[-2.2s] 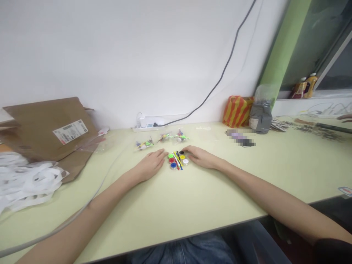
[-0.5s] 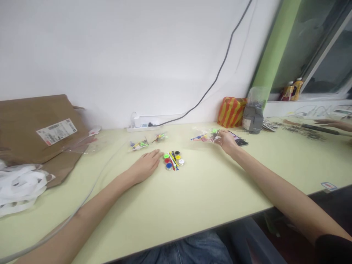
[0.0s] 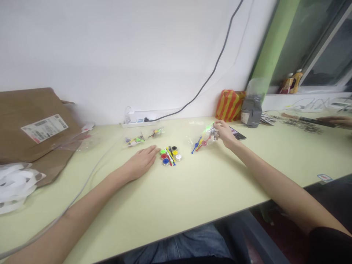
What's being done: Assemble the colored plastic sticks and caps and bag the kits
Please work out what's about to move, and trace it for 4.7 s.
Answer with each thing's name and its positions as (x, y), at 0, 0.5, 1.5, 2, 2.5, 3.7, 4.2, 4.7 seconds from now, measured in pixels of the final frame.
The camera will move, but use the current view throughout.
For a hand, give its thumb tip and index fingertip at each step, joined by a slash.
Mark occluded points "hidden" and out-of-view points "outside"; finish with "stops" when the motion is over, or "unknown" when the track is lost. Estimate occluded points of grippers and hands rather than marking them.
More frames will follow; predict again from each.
clear plastic bag: (203, 137) (201, 134) (203, 126) (211, 116) (201, 128) (197, 128) stops
green plastic stick: hidden hidden hidden (192, 149) (192, 149) (192, 144) (200, 135) (171, 151)
green plastic cap: (208, 129) (191, 147) (191, 147) (191, 147) (191, 147) (195, 142) (203, 136) (170, 153)
blue plastic cap: (196, 144) (191, 149) (190, 154) stops
red plastic stick with cap: (204, 143) (199, 148) (201, 157) (201, 157) (201, 157) (207, 155) (216, 146) (216, 146)
black plastic stick with cap: (212, 134) (211, 132) (199, 147) (198, 143) stops
left hand: (156, 157)/(160, 150) (156, 157)/(160, 150) (156, 156)/(160, 149) (156, 157)/(160, 149) (156, 157)/(160, 150) (156, 157)/(161, 150) (156, 157)/(160, 149) (171, 158)/(169, 149)
right hand: (213, 126)/(215, 125) (210, 123)/(210, 118) (221, 113)/(219, 116) (222, 120)/(224, 123) (208, 129)/(211, 131) (193, 147)/(188, 145) (198, 135)/(195, 136) (171, 150)/(172, 155)

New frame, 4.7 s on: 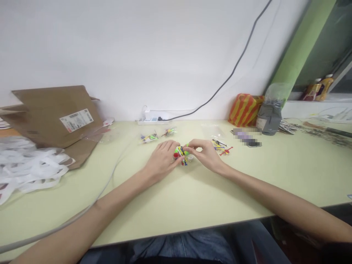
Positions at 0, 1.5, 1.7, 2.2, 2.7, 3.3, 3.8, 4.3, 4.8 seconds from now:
green plastic stick: (183, 150) (208, 139) (208, 139) (208, 140) (207, 140) (202, 149) (198, 156) (190, 148) (187, 153)
green plastic cap: (186, 151) (209, 139) (209, 139) (209, 140) (209, 140) (203, 149) (199, 156) (194, 155) (188, 154)
left hand: (183, 156)/(181, 148) (195, 147)/(191, 140) (193, 148)/(193, 141) (195, 151)/(196, 141) (192, 150)/(194, 141) (182, 145)/(184, 137) (183, 164)/(180, 142) (189, 161)/(185, 150) (184, 154)/(182, 156)
right hand: (185, 148)/(185, 154) (209, 128)/(212, 138) (209, 129)/(212, 138) (209, 130)/(211, 139) (207, 130)/(209, 139) (194, 150)/(197, 156) (192, 160)/(195, 162) (191, 144)/(189, 148) (188, 149)/(184, 152)

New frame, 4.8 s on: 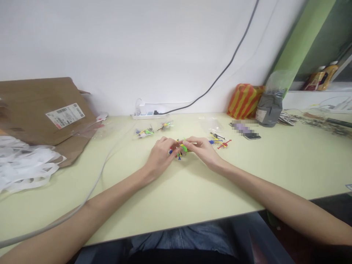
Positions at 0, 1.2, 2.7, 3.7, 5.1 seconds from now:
green plastic stick: (183, 147) (183, 144) (193, 142) (196, 139) (193, 148)
green plastic cap: (184, 149) (183, 150) (193, 141) (190, 146) (190, 146)
left hand: (180, 149)/(178, 151) (184, 154)/(182, 151) (167, 142)/(170, 139) (168, 147)/(168, 146) (165, 147)/(168, 145)
right hand: (183, 144)/(179, 147) (182, 146)/(185, 146) (192, 144)/(191, 144) (193, 142)/(191, 139) (215, 136)/(215, 136)

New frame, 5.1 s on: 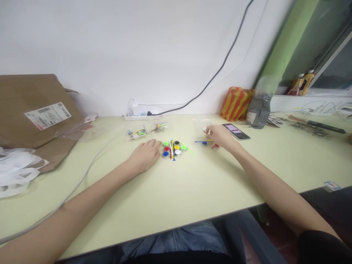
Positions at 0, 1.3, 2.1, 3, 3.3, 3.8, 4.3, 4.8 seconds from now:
blue plastic stick: (203, 142) (174, 143) (175, 145) (176, 146) (178, 146) (179, 156) (194, 144) (197, 151)
blue plastic cap: (205, 143) (173, 148) (173, 148) (175, 150) (176, 151) (177, 156) (163, 144) (155, 149)
left hand: (159, 149)/(161, 146) (175, 151)/(174, 148) (176, 152)/(175, 147) (176, 153)/(175, 148) (177, 154)/(175, 151) (179, 159)/(175, 160) (166, 146)/(163, 147) (158, 148)/(152, 152)
right hand: (209, 137)/(208, 137) (193, 142)/(187, 141) (192, 144)/(187, 142) (177, 150)/(176, 147) (176, 150)/(178, 149) (177, 152)/(181, 156) (191, 140)/(193, 145) (197, 147)/(197, 148)

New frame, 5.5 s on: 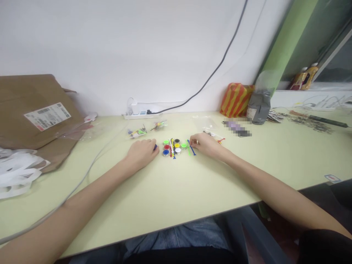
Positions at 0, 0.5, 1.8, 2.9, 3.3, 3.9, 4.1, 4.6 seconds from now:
blue plastic cap: (156, 147) (157, 138) (184, 139) stops
yellow plastic stick: hidden hidden hidden hidden (204, 135) (201, 135) (180, 145) (175, 146)
yellow plastic cap: hidden hidden hidden hidden hidden (201, 133) (178, 145) (175, 147)
left hand: (159, 147)/(153, 151) (160, 142)/(157, 142) (154, 142)/(160, 137) (156, 144)/(161, 137) (155, 144)/(161, 137) (161, 142)/(165, 134) (172, 148)/(172, 140) (175, 151)/(171, 152)
right hand: (194, 145)/(192, 147) (192, 140)/(189, 136) (187, 139)/(183, 140) (207, 127)/(198, 126) (206, 138)/(203, 134) (197, 127)/(196, 126) (182, 138)/(186, 139) (177, 143)/(183, 144)

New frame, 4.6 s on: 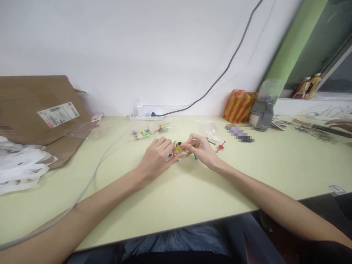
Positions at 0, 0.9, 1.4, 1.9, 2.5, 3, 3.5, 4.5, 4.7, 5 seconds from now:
yellow plastic stick: (179, 149) (182, 147) (184, 156) (203, 149) (198, 151) (196, 150) (195, 150) (198, 154) (198, 154) hidden
yellow plastic cap: (179, 150) (179, 150) (183, 158) (179, 156) (177, 155) (177, 155) (177, 155) (189, 149) (189, 149) (189, 153)
left hand: (179, 153)/(175, 154) (181, 154)/(180, 149) (184, 161)/(181, 161) (179, 157)/(176, 159) (178, 156)/(176, 157) (178, 156)/(175, 157) (179, 156)/(175, 156) (171, 146)/(172, 142) (158, 142)/(161, 137) (152, 147)/(155, 146)
right hand: (181, 145)/(187, 147) (181, 152)/(184, 150) (181, 153)/(184, 157) (192, 139)/(197, 145) (201, 152)/(199, 153) (200, 149)/(199, 150) (197, 149)/(197, 150) (188, 146)/(187, 148) (191, 148)/(189, 151) (191, 151)/(189, 155)

